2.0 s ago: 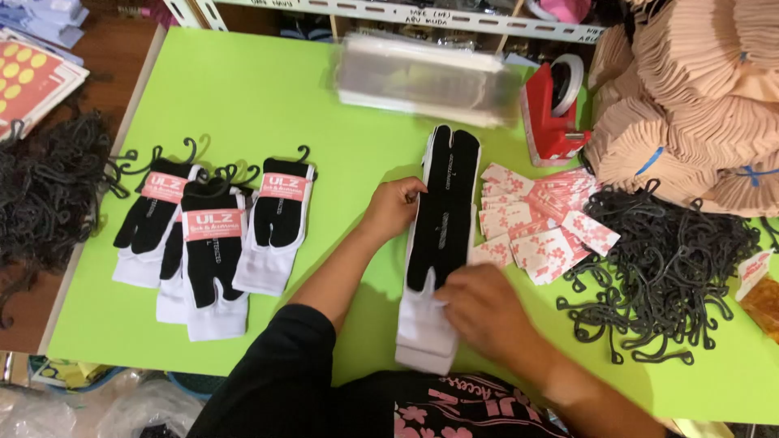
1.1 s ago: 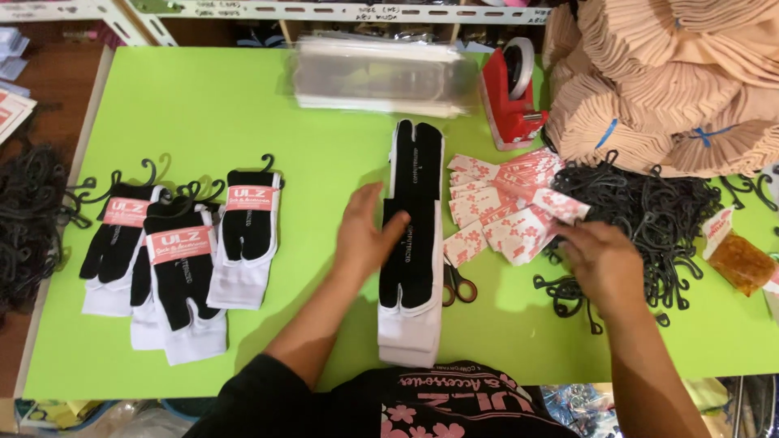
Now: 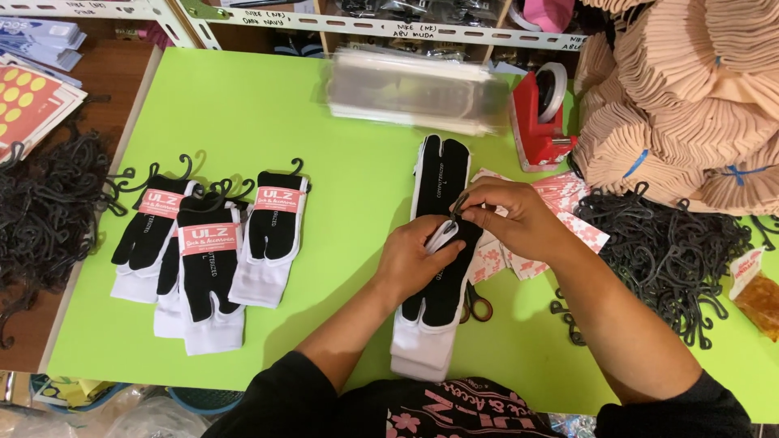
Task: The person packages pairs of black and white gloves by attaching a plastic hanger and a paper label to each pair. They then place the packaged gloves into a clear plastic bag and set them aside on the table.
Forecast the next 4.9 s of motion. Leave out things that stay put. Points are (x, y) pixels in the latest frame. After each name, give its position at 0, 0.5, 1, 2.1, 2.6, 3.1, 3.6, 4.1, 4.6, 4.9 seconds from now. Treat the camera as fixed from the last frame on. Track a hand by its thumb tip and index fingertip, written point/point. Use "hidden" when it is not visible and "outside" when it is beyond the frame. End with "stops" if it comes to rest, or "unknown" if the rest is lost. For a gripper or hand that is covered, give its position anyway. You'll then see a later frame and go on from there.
black and white split-toe sock pair: (432, 287) (434, 286) (434, 286) (431, 286) (430, 285) (430, 285) (434, 283) (434, 280) (436, 236) (431, 236)
black plastic hanger: (460, 204) (474, 190) (479, 196) (456, 204) (456, 204) (456, 204) (456, 204) (453, 200) (440, 306) (446, 304)
pink ULZ paper label: hidden hidden hidden (532, 197) (509, 200) (445, 239) (442, 238) (444, 243) (433, 254) (429, 255)
left hand: (462, 243)/(452, 223) (453, 232)/(452, 224) (445, 230)/(452, 224) (454, 264)/(448, 226) (420, 245)/(413, 216) (400, 229)/(389, 193) (427, 244)/(415, 236) (426, 247)/(416, 227) (415, 268)/(428, 264) (418, 277)/(428, 264)
right hand: (460, 213)/(455, 211) (473, 197)/(472, 191) (481, 201)/(482, 193) (525, 208)/(533, 188) (542, 223)/(531, 203) (491, 250)/(482, 234) (461, 250)/(475, 226) (463, 252)/(470, 221) (468, 278)/(447, 271) (472, 269)/(463, 259)

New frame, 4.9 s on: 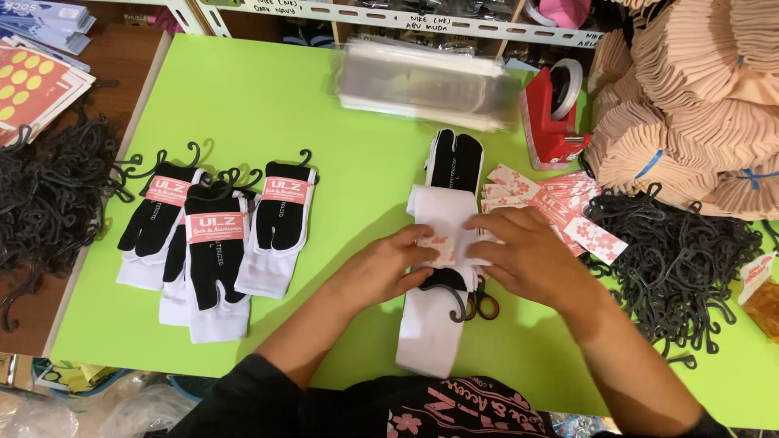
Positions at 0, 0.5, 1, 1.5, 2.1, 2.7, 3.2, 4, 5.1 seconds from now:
black and white split-toe sock pair: (441, 231) (448, 230) (440, 235) (439, 235) (440, 231) (429, 212) (273, 228) stops
black and white split-toe sock pair: (432, 319) (432, 319) (432, 319) (432, 319) (432, 319) (432, 319) (444, 255) (434, 276) (436, 274)
black plastic hanger: (454, 301) (458, 301) (457, 301) (456, 300) (458, 298) (363, 217) (285, 150) stops
pink ULZ paper label: (438, 251) (441, 245) (448, 256) (447, 257) (439, 254) (428, 202) (272, 184) stops
left hand: (425, 272)/(437, 260) (435, 263)/(443, 238) (435, 271)/(444, 253) (434, 273)/(440, 254) (440, 272)/(444, 248) (411, 244)/(403, 188) (333, 218)/(318, 189) (400, 215)/(418, 189) (434, 215)/(424, 202)
right hand: (481, 266)/(472, 255) (453, 265)/(451, 251) (558, 133)/(578, 126) (576, 148)/(573, 147) (451, 252)/(458, 226) (470, 206)/(457, 200) (470, 145)/(471, 137) (429, 318)/(426, 302) (578, 261)/(568, 256)

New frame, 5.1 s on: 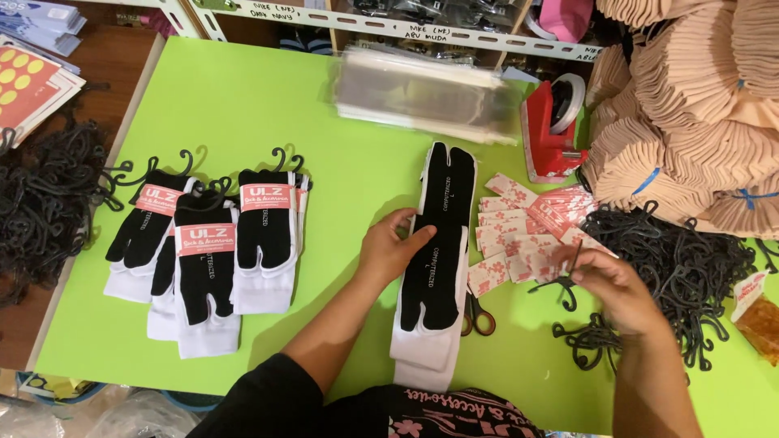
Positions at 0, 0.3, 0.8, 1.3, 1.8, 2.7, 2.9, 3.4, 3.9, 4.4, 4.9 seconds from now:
black plastic hanger: (567, 270) (511, 250) (497, 247) (476, 242) (479, 253) (463, 212) (462, 214) (463, 223) (462, 232) (461, 205) (461, 205)
black plastic hanger: (550, 285) (509, 270) (505, 276) (490, 274) (539, 296) (564, 262) stops
pink ULZ paper label: hidden hidden hidden hidden hidden hidden hidden hidden hidden (545, 205) (457, 272)
left hand: (432, 228)/(421, 214) (504, 260)/(500, 236) (495, 252)/(492, 259) (472, 245)/(472, 252) (470, 243)/(469, 241) (473, 248)/(457, 229) (471, 248)/(458, 229) (469, 251)/(457, 228) (459, 242)/(454, 230) (469, 273)/(467, 233) (454, 291)/(437, 236)
right hand: (574, 277)/(564, 272) (502, 264)/(502, 256) (514, 264)/(503, 256) (512, 265)/(496, 266) (528, 271)/(517, 258) (469, 219)/(466, 219) (474, 225)/(467, 222) (471, 228)/(463, 229) (487, 225)/(480, 229) (532, 222)/(547, 206) (477, 309)/(465, 277)

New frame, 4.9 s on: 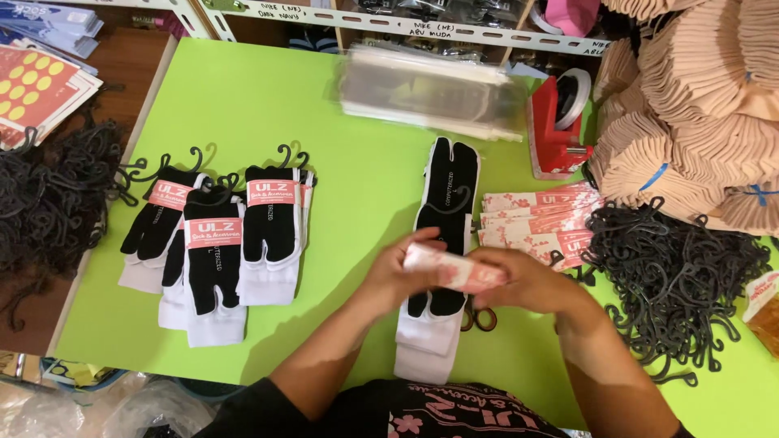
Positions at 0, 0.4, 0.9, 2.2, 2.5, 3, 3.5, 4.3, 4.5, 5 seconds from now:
black and white split-toe sock pair: (436, 280) (436, 280) (438, 277) (446, 222) (446, 223) (442, 224) stops
black plastic hanger: (458, 202) (458, 202) (458, 201) (447, 301) stops
pink ULZ paper label: (454, 269) (444, 240) (446, 241) (443, 248) stops
left hand: (450, 287)/(435, 233) (398, 234)/(412, 230) (427, 244)/(418, 233) (433, 265)/(440, 244) (431, 260)/(441, 241) (432, 267)/(438, 252) (432, 274)/(441, 253) (437, 270)/(440, 251) (438, 268)/(440, 246) (435, 266)/(440, 244)
right hand: (474, 305)/(463, 273) (476, 250)/(470, 237) (473, 244)/(469, 215) (456, 264)/(458, 253) (452, 269)/(454, 255) (556, 157)/(588, 136) (541, 142)/(551, 142) (566, 183)/(566, 178) (516, 216)/(496, 178) (474, 265)/(443, 237)

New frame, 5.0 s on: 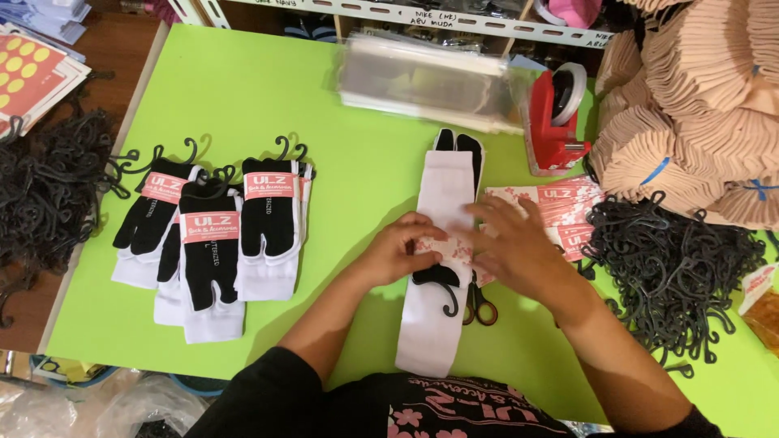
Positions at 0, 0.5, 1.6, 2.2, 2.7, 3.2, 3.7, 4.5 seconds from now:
black and white split-toe sock pair: (444, 219) (329, 210) (290, 222) stops
black and white split-toe sock pair: (430, 324) (430, 324) (430, 324) (449, 243) (437, 274) (436, 280) stops
black plastic hanger: (282, 148) (338, 118) (308, 150) stops
black plastic hanger: (449, 298) (338, 118) (308, 150) stops
black plastic hanger: (555, 259) (555, 259) (555, 259) (555, 259) (555, 259) (564, 241) (458, 210) (461, 206)
pink ULZ paper label: (447, 248) (324, 172) (292, 185) stops
left hand: (439, 260)/(443, 238) (321, 191)/(313, 174) (437, 248)/(446, 219) (447, 224)/(446, 208) (447, 247)/(466, 202) (437, 223)/(428, 218) (472, 243)/(463, 229) (465, 292)/(462, 240)
right hand: (478, 259)/(448, 231) (556, 94)/(587, 81) (493, 134)/(493, 122) (506, 149)/(523, 107) (474, 309)/(457, 310) (570, 246)/(564, 244) (465, 218)/(462, 214) (541, 248)/(541, 233)

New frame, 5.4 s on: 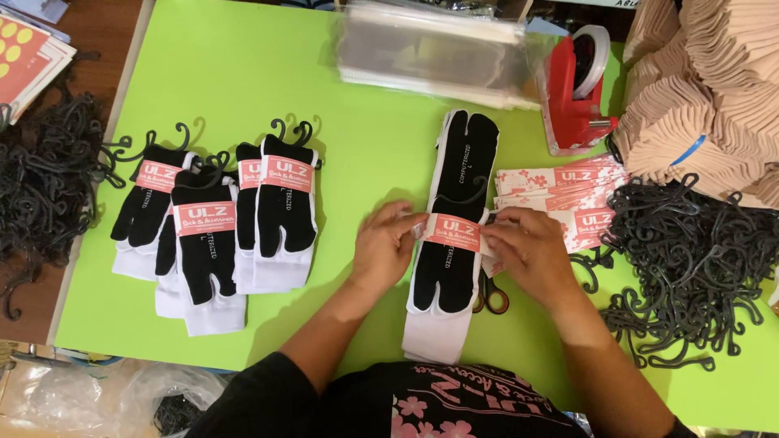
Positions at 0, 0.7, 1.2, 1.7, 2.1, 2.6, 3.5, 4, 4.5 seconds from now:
black and white split-toe sock pair: (446, 270) (481, 228) (462, 211) (459, 209) (456, 213) (456, 214) (454, 211) (302, 191) (313, 193)
black and white split-toe sock pair: (466, 152) (466, 152) (466, 152) (466, 152) (466, 152) (466, 152) (466, 152) (447, 242) (456, 233)
black plastic hanger: (469, 193) (512, 280) (454, 298) (448, 299) (447, 300) (449, 302) (448, 299) (316, 109) (324, 117)
pink ULZ paper label: (455, 232) (473, 191) (452, 244) (453, 248) (454, 252) (454, 252) (450, 247) (304, 147) (316, 152)
left hand: (410, 233)/(427, 220) (443, 224)/(447, 195) (436, 260)/(441, 253) (446, 260)/(454, 246) (440, 265)/(446, 247) (441, 267)/(446, 248) (441, 261)/(446, 239) (295, 179)/(259, 144) (454, 225)/(439, 166)
right hand: (491, 241)/(482, 229) (508, 231)/(516, 236) (509, 252)/(491, 242) (459, 269)/(456, 241) (585, 118)/(596, 119) (609, 132)/(607, 129) (486, 262)/(459, 242) (482, 127)/(488, 108) (522, 106)/(533, 72)

